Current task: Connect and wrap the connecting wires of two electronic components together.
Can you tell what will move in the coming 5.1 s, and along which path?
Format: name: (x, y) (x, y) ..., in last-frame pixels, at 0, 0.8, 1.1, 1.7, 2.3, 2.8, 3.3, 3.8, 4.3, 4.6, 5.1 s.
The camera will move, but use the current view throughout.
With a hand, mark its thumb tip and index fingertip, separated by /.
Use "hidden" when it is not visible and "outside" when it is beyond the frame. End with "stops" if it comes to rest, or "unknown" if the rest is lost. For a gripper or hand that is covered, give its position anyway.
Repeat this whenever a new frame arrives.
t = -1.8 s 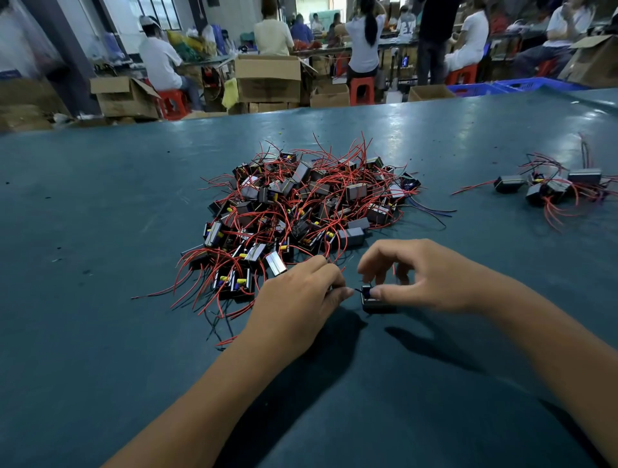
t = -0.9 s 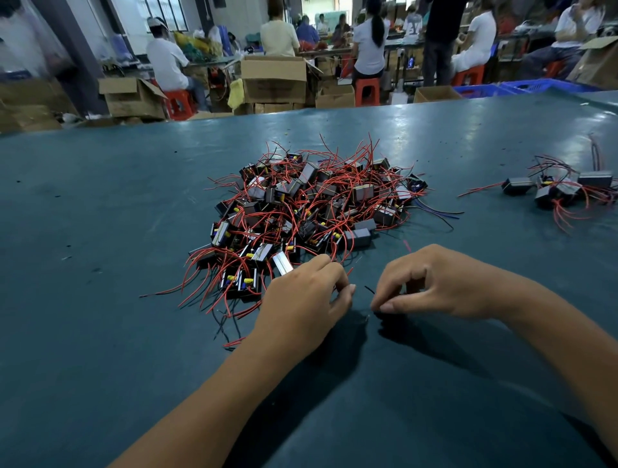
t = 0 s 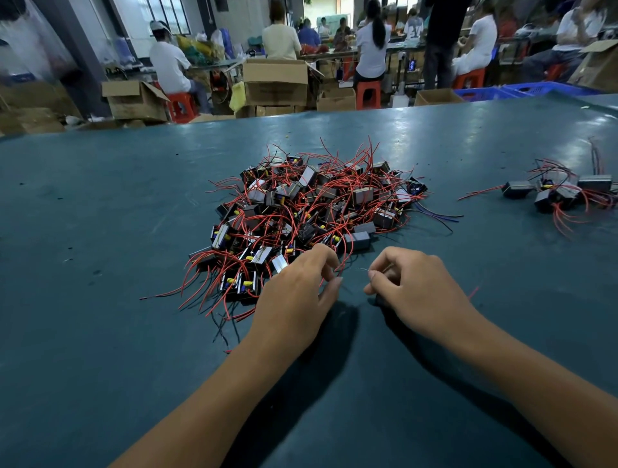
black component with red wires: (383, 300) (379, 301) (375, 304) (375, 306) (384, 283) (382, 285) (384, 285) (386, 283) (385, 286) (386, 283) (388, 281)
left hand: (340, 279)/(336, 269) (343, 281)/(343, 282) (346, 283)/(341, 287) (350, 286)/(347, 288) (349, 273)/(342, 262) (347, 275)/(340, 288) (346, 275)/(340, 295) (330, 274)/(337, 274) (348, 276)/(342, 276) (347, 272)/(343, 298) (337, 263)/(335, 270)
right hand: (370, 271)/(373, 280) (356, 273)/(358, 280) (354, 273)/(351, 278) (351, 274)/(353, 279) (351, 278)/(352, 284) (353, 286)/(346, 286) (353, 287)/(351, 288) (359, 281)/(356, 284) (356, 284)/(354, 285) (357, 282)/(351, 281) (358, 278)/(358, 280)

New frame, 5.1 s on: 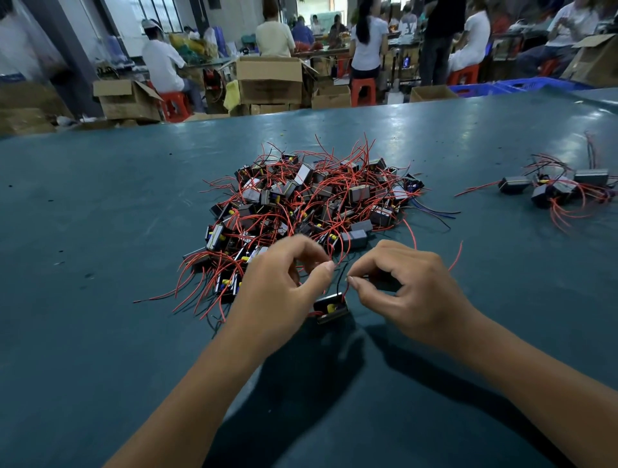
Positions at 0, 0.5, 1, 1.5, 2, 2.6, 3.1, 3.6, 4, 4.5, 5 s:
left hand: (333, 263)/(331, 270) (347, 278)/(336, 272) (346, 271)/(336, 272) (335, 270)/(339, 266) (347, 277)/(343, 268) (344, 274)/(339, 290) (339, 272)/(339, 258) (345, 271)/(343, 281) (345, 275)/(348, 289) (346, 273)/(338, 259) (341, 264)/(337, 266)

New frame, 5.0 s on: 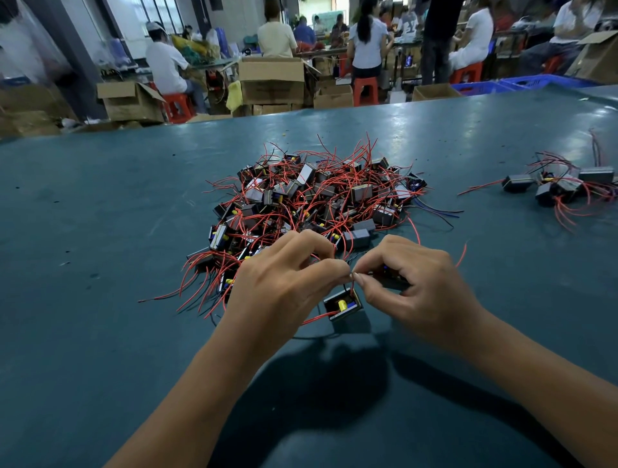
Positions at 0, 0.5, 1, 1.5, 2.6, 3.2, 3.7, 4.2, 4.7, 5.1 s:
black component with red wires: (390, 278) (389, 279) (397, 282) (394, 295) (383, 307) (385, 321) (391, 323) (382, 318) (376, 308) (376, 308)
black component with yellow part and red wires: (343, 305) (340, 307) (345, 312) (329, 312) (334, 329) (330, 328) (330, 326) (327, 322) (332, 324) (336, 323)
left hand: (345, 263)/(341, 265) (344, 266)/(340, 265) (359, 299)/(358, 288) (343, 280)/(337, 288) (359, 288)/(347, 296) (349, 278)/(348, 282) (351, 283)/(351, 287) (341, 276)/(338, 278) (349, 281)/(349, 287) (345, 284)/(340, 280)
right hand: (359, 274)/(359, 275) (355, 277)/(357, 278) (365, 284)/(367, 285) (367, 304)/(366, 301) (367, 276)/(368, 280) (366, 290)/(365, 289) (355, 289)/(354, 288) (359, 283)/(359, 283) (352, 275)/(349, 279) (351, 275)/(349, 277)

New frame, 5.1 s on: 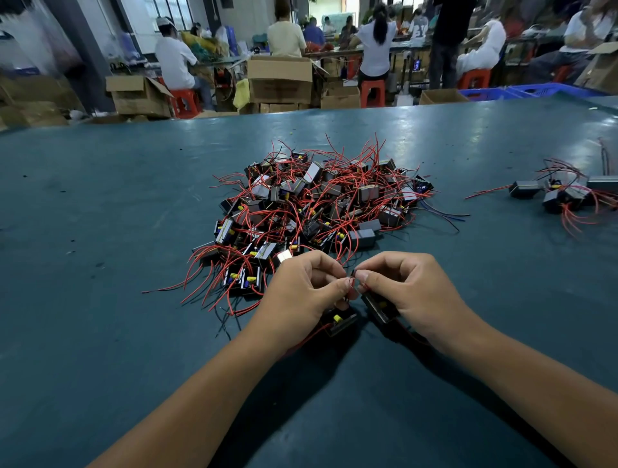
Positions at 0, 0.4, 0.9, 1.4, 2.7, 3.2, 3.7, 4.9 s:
black component with red wires: (380, 307) (380, 308) (379, 309) (379, 309) (388, 305) (384, 295) (391, 291) (391, 288)
black component with yellow part and red wires: (340, 320) (344, 323) (346, 321) (344, 321) (348, 322) (347, 322) (352, 319) (353, 317)
left hand: (350, 282)/(345, 277) (356, 282)/(348, 274) (357, 286)/(347, 268) (353, 285)/(342, 267) (349, 277)/(346, 278) (343, 285)/(333, 304) (351, 289)/(353, 279) (340, 271)/(344, 264)
right hand: (356, 273)/(355, 275) (357, 273)/(355, 278) (356, 275)/(355, 280) (355, 274)/(355, 279) (354, 284)/(354, 289) (350, 295)/(352, 298) (357, 289)/(358, 293) (361, 285)/(363, 290)

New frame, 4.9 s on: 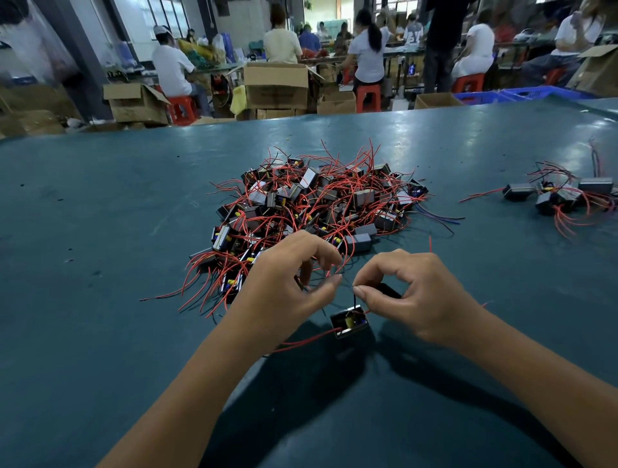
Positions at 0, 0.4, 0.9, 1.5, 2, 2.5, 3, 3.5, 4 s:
black component with yellow part and red wires: (350, 321) (349, 321) (349, 317) (348, 314) (350, 315) (349, 318) (348, 315) (347, 311) (333, 309)
left hand: (337, 276)/(340, 269) (349, 287)/(350, 274) (350, 278)/(344, 278) (342, 283)/(338, 298) (353, 279)/(347, 272) (347, 274)/(343, 274) (351, 280)/(349, 297) (358, 291)/(358, 291) (347, 289)/(342, 288)
right hand: (357, 289)/(359, 295) (356, 289)/(357, 294) (356, 287)/(356, 291) (353, 290)/(355, 293) (359, 285)/(357, 287) (357, 286)/(358, 289) (354, 290)/(354, 293) (357, 277)/(357, 282) (366, 274)/(368, 270)

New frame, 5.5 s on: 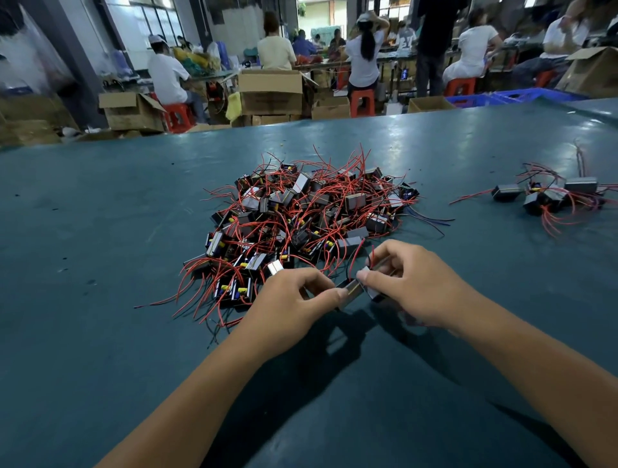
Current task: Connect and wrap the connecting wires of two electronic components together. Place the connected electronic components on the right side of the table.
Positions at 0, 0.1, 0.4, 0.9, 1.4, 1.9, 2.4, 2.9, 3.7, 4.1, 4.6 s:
black component with red wires: (380, 285) (379, 279) (366, 273) (402, 247) (469, 215) (529, 186) stops
black component with yellow part and red wires: (350, 291) (350, 289) (341, 279) (384, 269) (464, 241) (547, 212) stops
silver-sided component with red wires: (275, 268) (275, 268) (275, 268) (275, 268) (275, 268) (275, 268) (272, 267) (289, 266) (335, 261) (344, 292) (329, 308)
left hand: (345, 289)/(337, 300) (348, 283)/(343, 297) (343, 276)/(330, 288) (361, 276)/(356, 288) (344, 266)/(350, 292) (345, 275)/(349, 299) (275, 246)/(281, 230) (296, 273)/(294, 254) (339, 268)/(339, 252) (347, 310)/(345, 283) (318, 318)/(319, 307)
right hand: (354, 270)/(369, 270) (353, 263)/(363, 267) (353, 257)/(359, 263) (377, 250)/(384, 246) (494, 167)/(542, 146) (401, 221)/(406, 207) (354, 240)/(353, 230) (366, 269)/(366, 243) (345, 285)/(341, 262) (363, 281)/(360, 278) (367, 281)/(366, 271)

